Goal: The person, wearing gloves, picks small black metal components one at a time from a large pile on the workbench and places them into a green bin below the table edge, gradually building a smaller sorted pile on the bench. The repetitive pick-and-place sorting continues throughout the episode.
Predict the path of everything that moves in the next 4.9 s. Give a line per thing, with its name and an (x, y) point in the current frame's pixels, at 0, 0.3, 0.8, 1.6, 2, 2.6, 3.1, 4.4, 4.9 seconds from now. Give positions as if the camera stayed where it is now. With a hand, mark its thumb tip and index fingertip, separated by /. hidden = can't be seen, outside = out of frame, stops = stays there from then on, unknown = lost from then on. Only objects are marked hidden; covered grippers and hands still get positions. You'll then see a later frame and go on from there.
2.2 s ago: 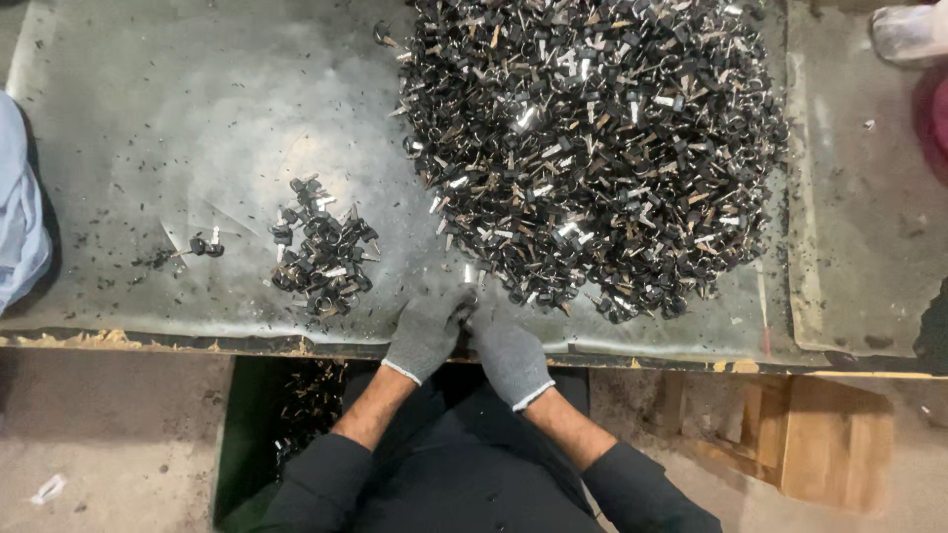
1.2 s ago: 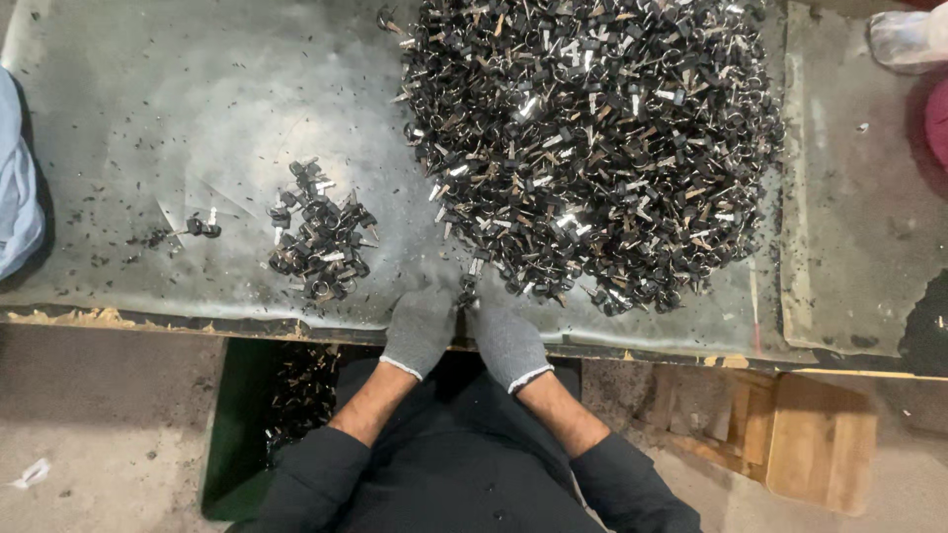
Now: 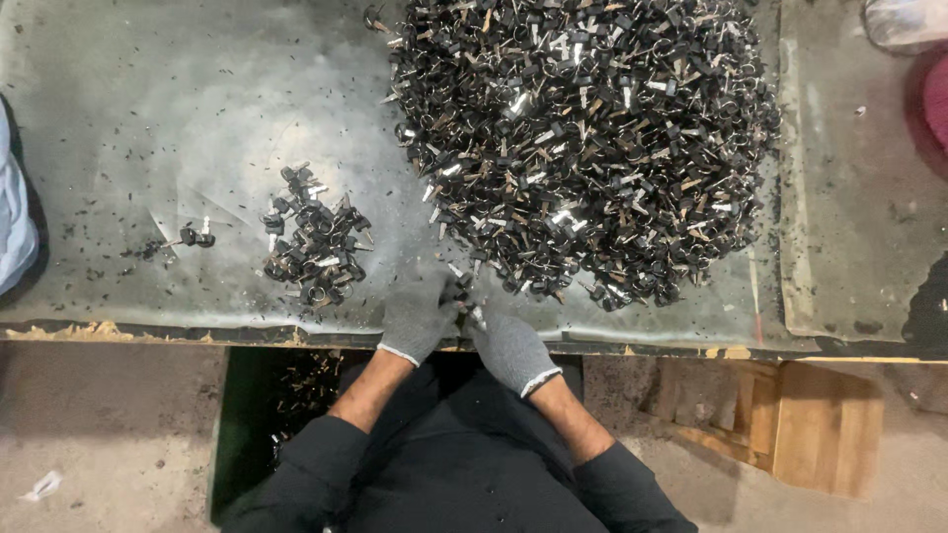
left hand: (459, 304)/(454, 287) (455, 306)/(457, 292) (456, 300)/(453, 288) (456, 302)/(458, 286) (454, 303)/(460, 277) (449, 303)/(451, 289) (450, 302)/(462, 285) (453, 316)/(447, 314) (435, 298)/(427, 299)
right hand: (473, 326)/(479, 311) (472, 313)/(483, 261) (480, 311)/(483, 276) (479, 313)/(486, 277) (480, 309)/(480, 296) (471, 311)/(481, 296) (480, 313)/(482, 288) (476, 318)/(491, 306) (476, 323)/(488, 280)

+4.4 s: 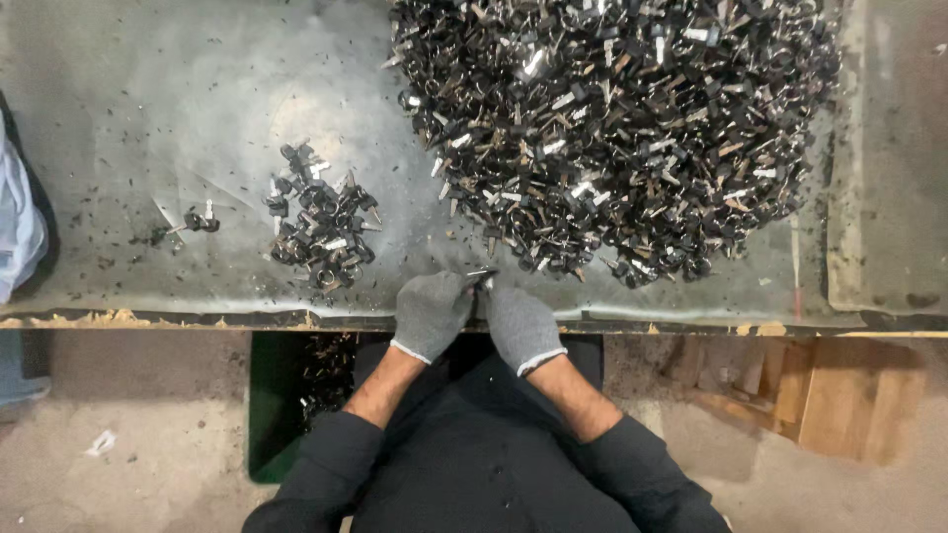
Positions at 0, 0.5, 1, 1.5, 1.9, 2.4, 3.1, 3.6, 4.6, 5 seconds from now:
black-headed keys on a ring: (478, 277) (465, 272) (367, 193) stops
black-headed keys on a ring: hidden hidden (461, 216) (476, 265) (486, 269) (488, 264) (483, 265) (483, 263) (484, 278) (477, 273)
left hand: (468, 292)/(461, 291) (449, 275)/(441, 276) (459, 219)/(457, 198) (464, 286)/(465, 273) (468, 288)/(471, 272) (465, 284)/(470, 268) (463, 282)/(469, 262) (462, 286)/(467, 266) (473, 290)/(472, 283) (472, 272)/(476, 260)
right hand: (492, 293)/(507, 280) (491, 299)/(504, 254) (486, 303)/(498, 267) (486, 298)/(496, 254) (486, 301)/(486, 293) (493, 296)/(502, 287) (488, 290)/(496, 282) (489, 283)/(502, 275) (494, 289)/(509, 267) (487, 315)/(492, 308)

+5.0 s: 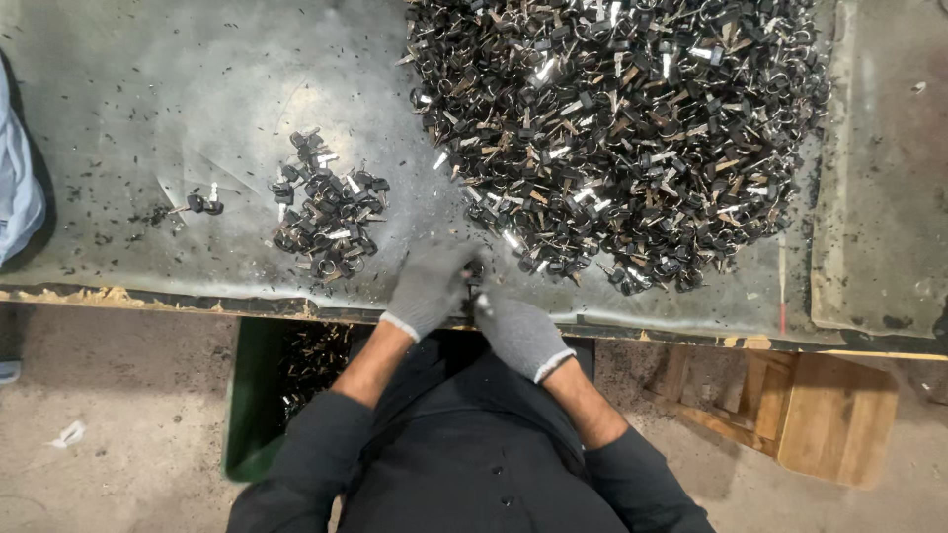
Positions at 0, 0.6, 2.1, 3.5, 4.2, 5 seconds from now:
black-headed keys on a ring: (474, 272) (476, 275) (478, 265) (476, 271) (476, 273) (368, 231)
left hand: (470, 271)/(474, 259) (466, 283)/(464, 272) (466, 280)/(469, 259) (461, 289)/(456, 289) (465, 284)/(455, 285) (478, 222)/(461, 202)
right hand: (482, 314)/(487, 308) (476, 294)/(487, 285) (482, 289)/(490, 275) (485, 293)/(493, 291) (488, 285)/(504, 257) (482, 285)/(489, 263)

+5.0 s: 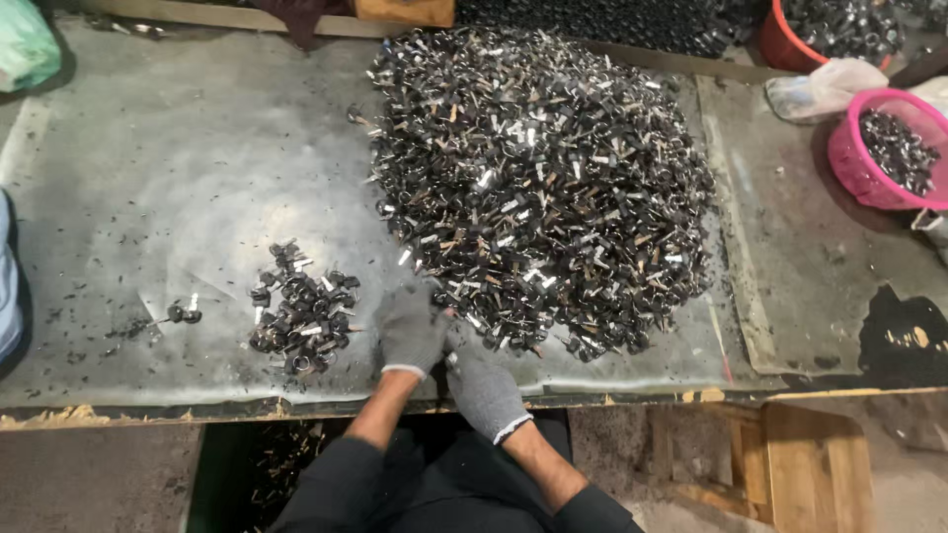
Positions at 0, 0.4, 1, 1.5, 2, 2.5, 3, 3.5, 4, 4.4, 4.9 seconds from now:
black-headed keys on a ring: hidden (459, 341) (448, 341) (455, 350) (452, 348) (455, 352) (449, 355) (449, 355) (454, 363) (443, 359) (449, 357)
left hand: (444, 313)/(428, 296) (453, 327)/(453, 315) (439, 364)/(441, 339) (440, 365)/(437, 354) (440, 363)/(451, 346) (441, 368)/(441, 353) (438, 367)/(437, 363) (430, 370)/(440, 346) (437, 382)/(428, 376) (436, 380)/(426, 381) (444, 364)/(443, 353)
right hand: (454, 373)/(459, 351) (467, 371)/(478, 346) (467, 360)/(476, 345) (459, 372)/(468, 366) (466, 371)/(472, 365) (464, 378)/(472, 335) (469, 371)/(475, 343) (464, 383)/(467, 372) (466, 387)/(476, 376) (449, 383)/(462, 354) (474, 370)/(487, 369)

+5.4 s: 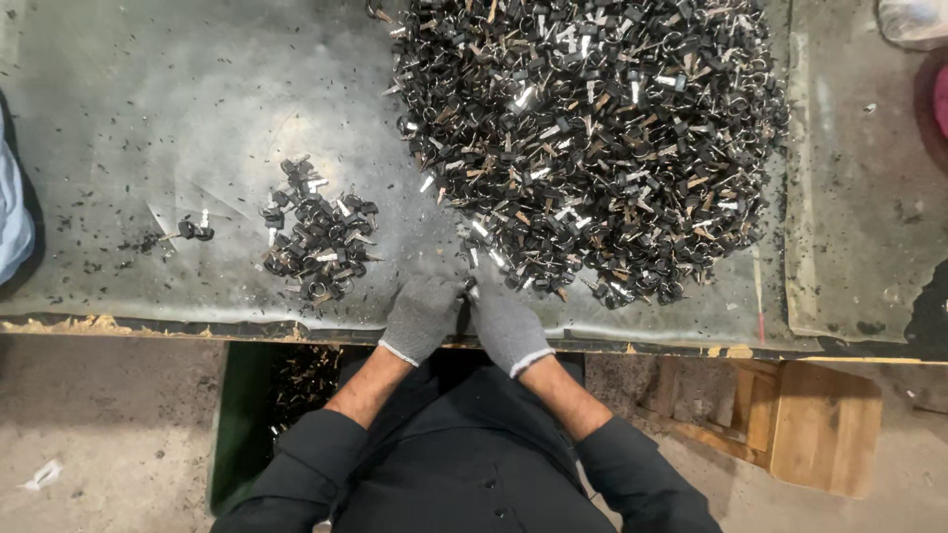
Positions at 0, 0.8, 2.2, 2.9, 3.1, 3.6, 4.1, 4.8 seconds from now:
black-headed keys on a ring: (468, 287) (475, 294) (369, 245) stops
black-headed keys on a ring: hidden hidden (456, 279) (470, 276) (471, 274) (471, 281) (462, 276) (465, 302)
left hand: (454, 299)/(462, 286) (455, 309)/(448, 307) (449, 297)/(449, 270) (451, 298)/(456, 285) (455, 293)/(462, 280) (451, 299)/(461, 279) (446, 298)/(454, 275) (455, 303)/(445, 302)
right hand: (479, 306)/(491, 261) (478, 319)/(486, 312) (469, 315)/(476, 304) (477, 309)/(481, 290) (480, 313)/(488, 276) (487, 308)/(492, 280) (481, 312)/(485, 273) (478, 321)/(486, 312)

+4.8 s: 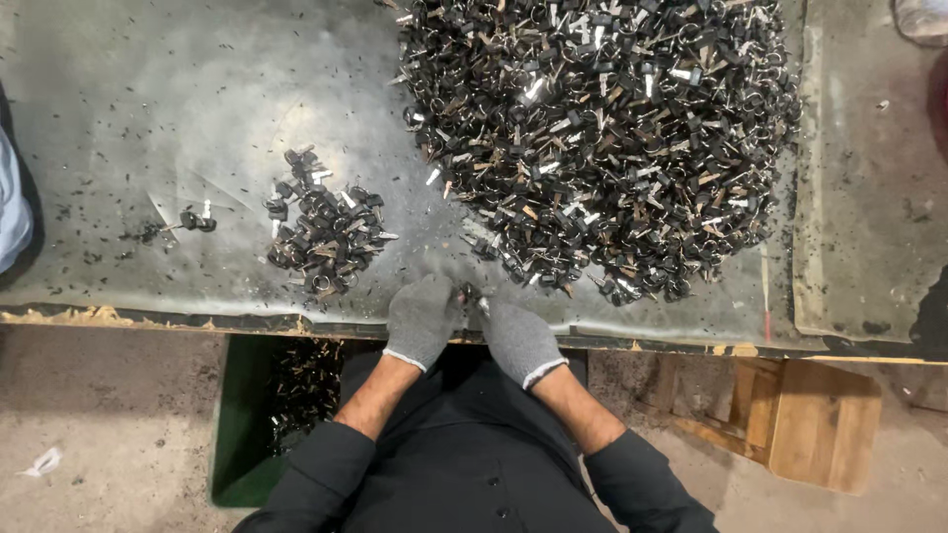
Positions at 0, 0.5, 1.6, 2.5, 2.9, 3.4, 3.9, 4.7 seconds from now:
black-headed keys on a ring: (468, 296) (464, 295) (477, 295) (475, 281) (474, 278) (466, 274) (463, 273) (446, 269)
left hand: (458, 297)/(449, 295) (465, 300)/(455, 297) (465, 306)/(462, 281) (458, 299)/(455, 290) (454, 296)/(457, 283) (452, 293)/(455, 282) (454, 302)/(451, 299) (444, 267)/(435, 260)
right hand: (481, 315)/(490, 306) (479, 330)/(477, 304) (490, 339)/(499, 321) (483, 313)/(487, 297) (482, 306)/(488, 292) (479, 297)/(485, 272) (486, 309)/(486, 287) (472, 301)/(494, 251)

